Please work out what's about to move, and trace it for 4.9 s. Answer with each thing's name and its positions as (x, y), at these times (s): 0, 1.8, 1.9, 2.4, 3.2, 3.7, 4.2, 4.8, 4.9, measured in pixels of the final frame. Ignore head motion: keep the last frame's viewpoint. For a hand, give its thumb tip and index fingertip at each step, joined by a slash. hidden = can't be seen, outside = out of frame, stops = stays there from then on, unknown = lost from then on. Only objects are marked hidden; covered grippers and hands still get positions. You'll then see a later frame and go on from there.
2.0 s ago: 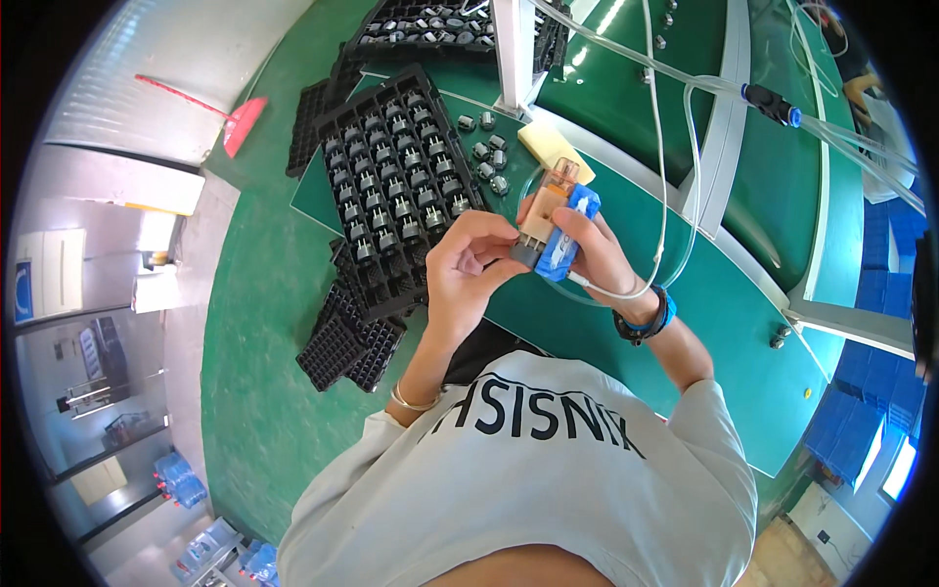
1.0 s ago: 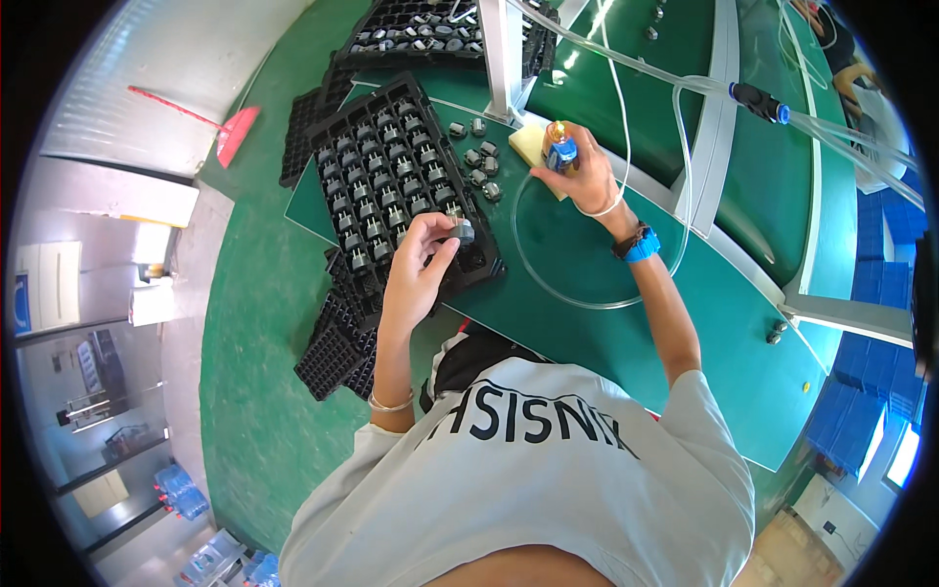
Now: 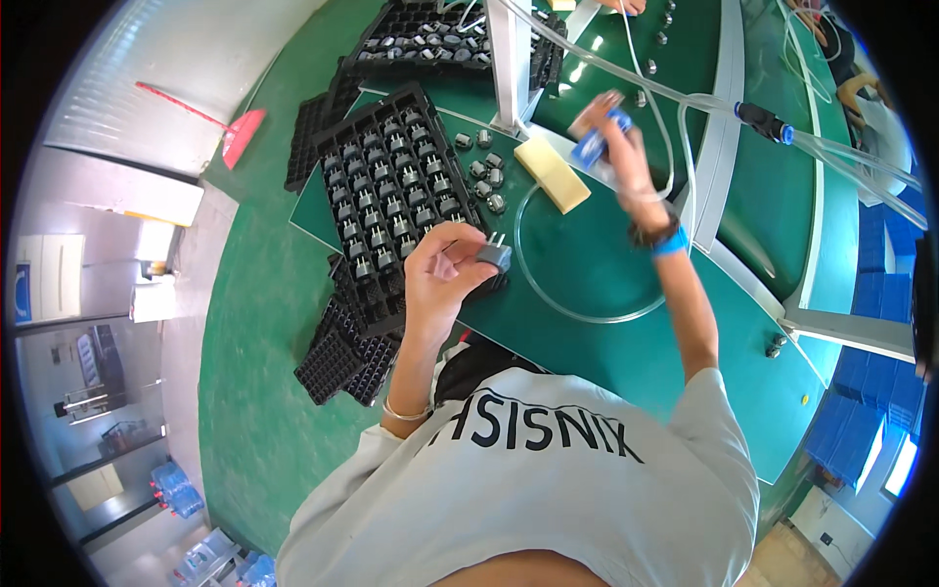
blue and orange plug tester: (599, 132) (646, 100) (653, 95) (542, 203) (585, 161) (573, 159) (638, 103) (581, 152) (547, 196)
gray two-pin charger: (494, 255) hidden hidden (644, 96) hidden hidden hidden hidden hidden
gray two-pin charger: hidden (459, 242) (468, 246) (505, 253) (577, 174) (566, 175) (619, 118) (642, 93) (642, 93)
gray two-pin charger: (459, 211) (459, 211) (459, 211) (443, 228) (427, 245) (435, 235) (442, 237) (490, 247) (499, 252)
left hand: (499, 271)/(484, 242) (447, 247)/(450, 229) (458, 252)/(457, 232) (501, 264)/(496, 239) (438, 253)/(432, 237) (432, 240)/(426, 228) (425, 240)/(429, 225) (494, 262)/(482, 232) (502, 268)/(492, 238)
right hand: (602, 118)/(592, 112) (622, 96)/(635, 93) (639, 90)/(653, 86) (547, 181)/(519, 180) (565, 171)/(574, 152) (550, 180)/(574, 141) (617, 102)/(628, 92) (590, 127)/(570, 122) (556, 167)/(527, 166)

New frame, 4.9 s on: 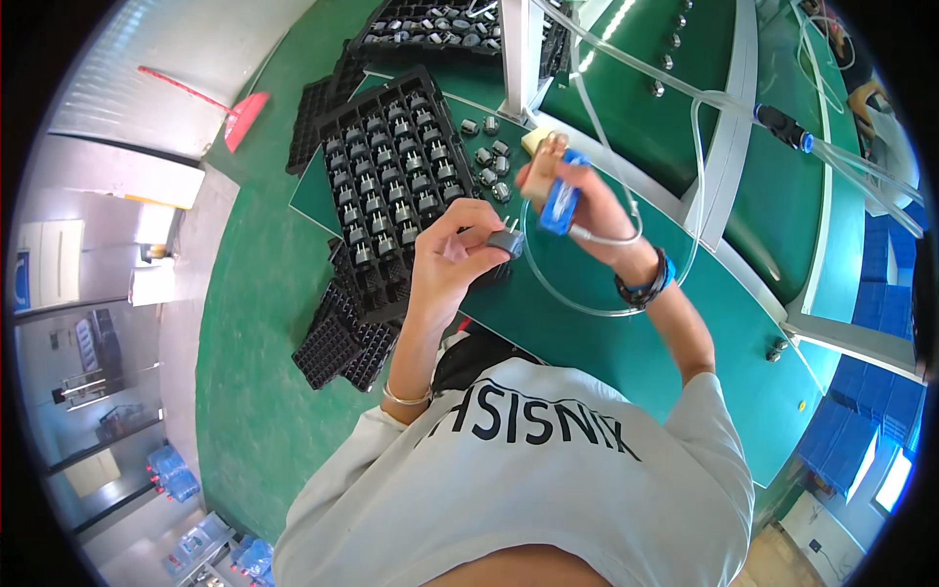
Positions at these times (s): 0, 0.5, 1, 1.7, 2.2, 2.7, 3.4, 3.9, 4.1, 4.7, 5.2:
blue and orange plug tester: (555, 186) (556, 219) (585, 151) (629, 113) (662, 89) (545, 203) (560, 197) (582, 151) stops
gray two-pin charger: (506, 242) (518, 247) (582, 168) (608, 126) (625, 110) (655, 84) (655, 84) hidden hidden hidden hidden
gray two-pin charger: hidden hidden (410, 240) (410, 225) (469, 232) (514, 248) (525, 222) (574, 168) (566, 164) (571, 162) (569, 169)
left hand: (506, 258)/(497, 227) (504, 262)/(485, 221) (415, 248)/(411, 228) (401, 229)/(398, 212) (475, 237)/(472, 215) (517, 262)/(504, 231) (501, 251)/(481, 214) (397, 248)/(392, 232) (389, 251)/(387, 236) (384, 238)/(384, 223) (394, 242)/(395, 223)
right hand: (566, 157)/(535, 154) (564, 195)/(539, 181) (568, 158)/(579, 140) (614, 106)/(613, 103) (640, 82)/(652, 79) (540, 195)/(515, 179) (560, 187)/(540, 170) (563, 163)/(577, 133) (558, 169)/(578, 132) (554, 160)/(570, 138) (550, 165)/(574, 138)

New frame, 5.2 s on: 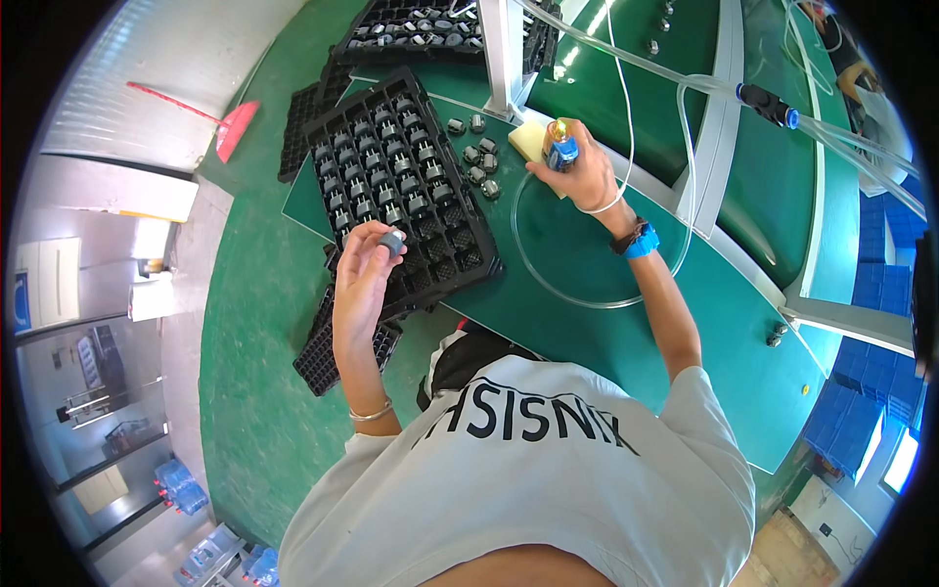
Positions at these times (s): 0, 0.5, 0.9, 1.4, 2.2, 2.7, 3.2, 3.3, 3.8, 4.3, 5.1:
blue and orange plug tester: (560, 148) (636, 74) (601, 110) (555, 221) (560, 146) (585, 123) (647, 77) (640, 85) (550, 205) (579, 145) (577, 129)
gray two-pin charger: (553, 163) (593, 115) (629, 74) (629, 74) hidden hidden hidden hidden hidden hidden hidden
gray two-pin charger: (390, 244) (551, 340) (516, 249) (521, 252) (551, 159) hidden hidden hidden (632, 76) hidden hidden
gray two-pin charger: (352, 259) (352, 259) (352, 259) (352, 259) (351, 260) (384, 238) (480, 230) (483, 230) (516, 243) (558, 162) (562, 148)
left hand: (383, 246)/(384, 227) (544, 346)/(560, 289) (521, 271)/(517, 229) (526, 269)/(512, 230) (353, 266)/(348, 251) (372, 241)/(377, 226) (479, 248)/(468, 217) (486, 247)/(473, 212) (519, 258)/(512, 230) (419, 216)/(411, 195) (402, 214)/(409, 200)
right hand: (536, 160)/(559, 132) (620, 69)/(636, 62) (600, 98)/(588, 97) (558, 200)/(519, 201) (541, 168)/(560, 127) (562, 121)/(573, 108) (630, 74)/(645, 64) (623, 79)/(640, 68) (551, 189)/(517, 187) (561, 153)/(568, 135) (554, 135)/(566, 117)

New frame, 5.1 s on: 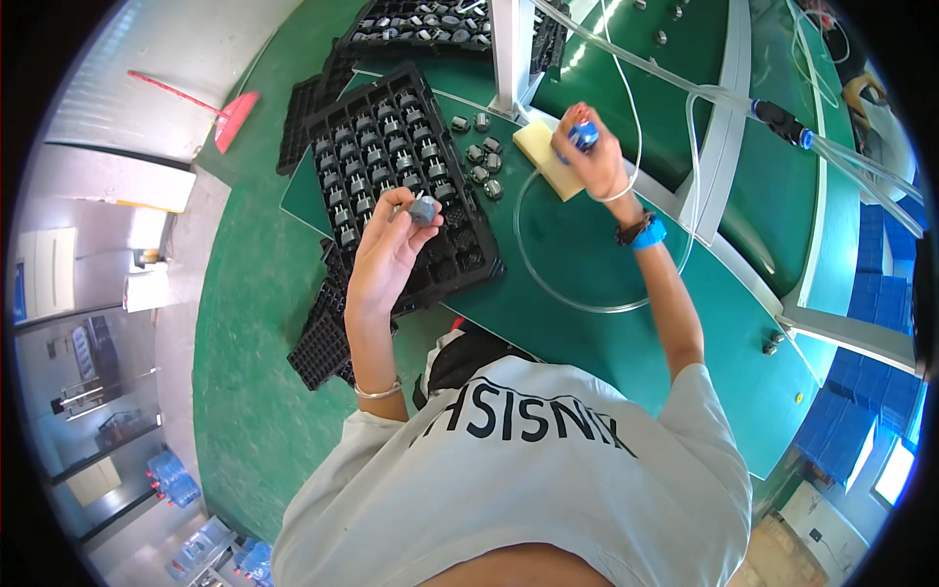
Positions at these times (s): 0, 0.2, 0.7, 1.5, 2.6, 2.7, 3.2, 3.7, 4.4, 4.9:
blue and orange plug tester: (582, 132) (632, 88) (612, 102) (564, 173) (569, 151) (571, 148) (618, 109) (570, 144) stops
gray two-pin charger: (568, 151) (614, 103) (622, 92) (638, 72) hidden hidden hidden hidden hidden hidden
gray two-pin charger: (423, 211) (417, 214) (478, 224) (533, 188) (562, 163) (564, 160) (582, 112) (564, 156) (561, 156) hidden
gray two-pin charger: (443, 191) (443, 191) (443, 191) hidden (442, 204) (444, 205) (440, 210) (445, 212) (453, 214) (457, 214)
left hand: (404, 213)/(411, 198) (406, 220)/(408, 197) (473, 238)/(467, 210) (474, 220)/(458, 190) (438, 208)/(437, 195) (440, 209)/(440, 195) (436, 213)/(435, 197) (440, 216)/(439, 199) (446, 219)/(447, 202) (450, 218)/(451, 202)
right hand: (559, 137)/(571, 119) (612, 85)/(626, 79) (601, 90)/(600, 87) (558, 169)/(548, 162) (552, 159)/(567, 133) (551, 160)/(568, 132) (592, 117)/(594, 107) (552, 153)/(566, 133) stops

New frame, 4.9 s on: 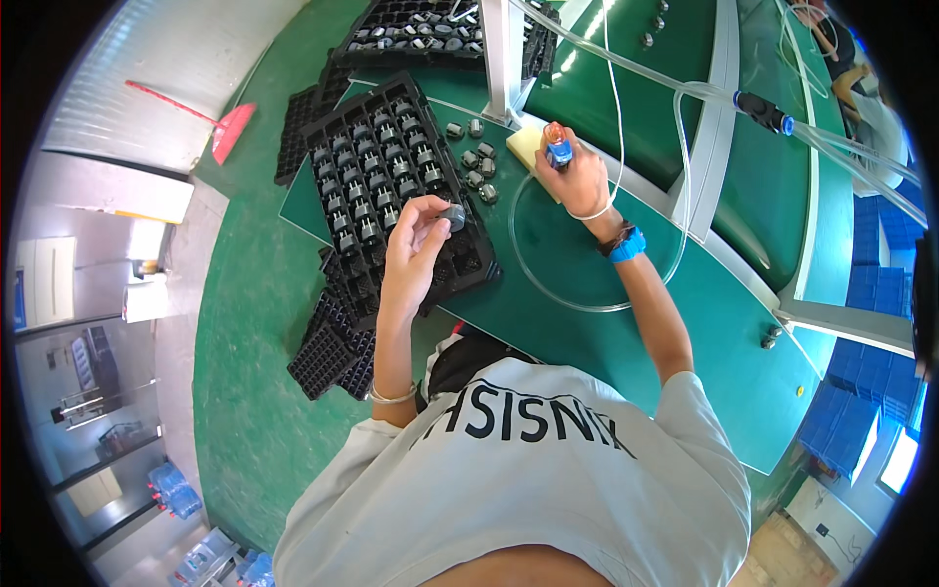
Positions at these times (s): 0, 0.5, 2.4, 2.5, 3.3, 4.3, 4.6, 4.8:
blue and orange plug tester: (558, 150) (557, 147) (563, 150) (563, 149) (558, 145) (655, 78) (613, 105) (548, 188)
gray two-pin charger: (453, 217) (458, 221) (460, 225) (461, 224) (478, 229) (485, 263) (489, 286) (497, 250)
left hand: (447, 222)/(447, 206) (451, 224)/(450, 208) (454, 231)/(454, 218) (454, 231)/(454, 217) (468, 234)/(470, 218) outside/(677, 563) (530, 289)/(553, 273) (503, 268)/(498, 235)
right hand: (541, 155)/(558, 130) (538, 154)/(561, 131) (544, 153)/(561, 135) (543, 153)/(560, 135) (539, 155)/(559, 137) (637, 77)/(656, 67) (609, 96)/(604, 87) (564, 151)/(529, 148)

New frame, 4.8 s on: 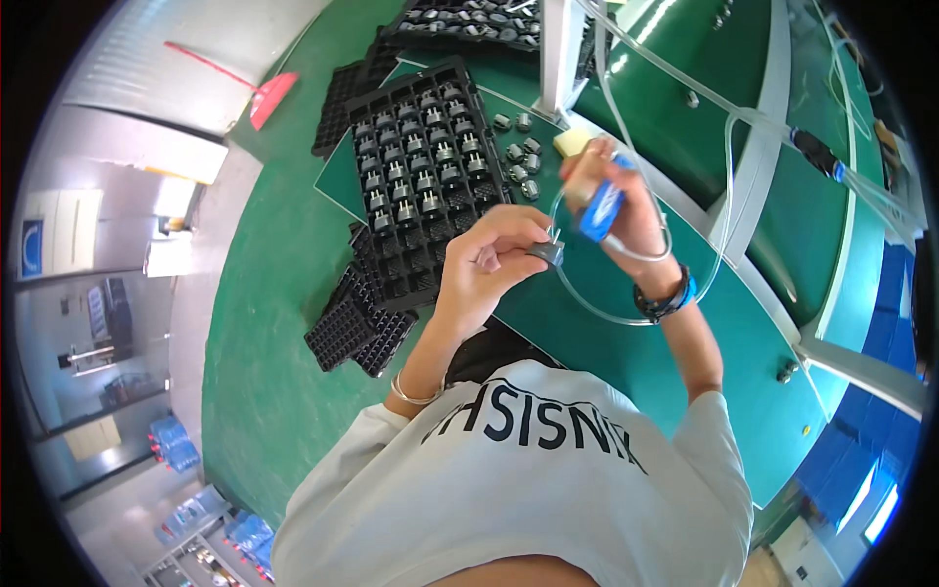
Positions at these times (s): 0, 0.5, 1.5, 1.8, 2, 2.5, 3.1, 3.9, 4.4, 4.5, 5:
blue and orange plug tester: (597, 194) (591, 225) (593, 234) (621, 184) (633, 157) (611, 156) (684, 110) (588, 198) (627, 166) (626, 164) (612, 158)
gray two-pin charger: (547, 252) (567, 265) (566, 266) (586, 196) (611, 170) (605, 172) (646, 140) (697, 100) (697, 100) (697, 100) hidden
gray two-pin charger: (430, 204) (430, 204) (430, 204) (430, 204) (432, 201) (427, 199) (456, 214) (543, 237) (597, 168) stops
left hand: (544, 268)/(543, 235) (555, 274)/(556, 247) (557, 275)/(558, 251) (507, 231)/(498, 203) (435, 213)/(430, 194) (426, 203)/(424, 191) (456, 218)/(458, 197) (549, 250)/(546, 222) (457, 214)/(449, 188) (415, 216)/(414, 195) (397, 211)/(396, 197)
right hand: (618, 160)/(583, 151) (596, 200)/(564, 194) (600, 212)/(560, 214) (619, 178)/(604, 167) (615, 160)/(622, 143) (590, 175)/(614, 139) (667, 103)/(677, 100) (596, 174)/(565, 175) (615, 170)/(612, 157) (611, 168)/(618, 151) (588, 183)/(617, 136)

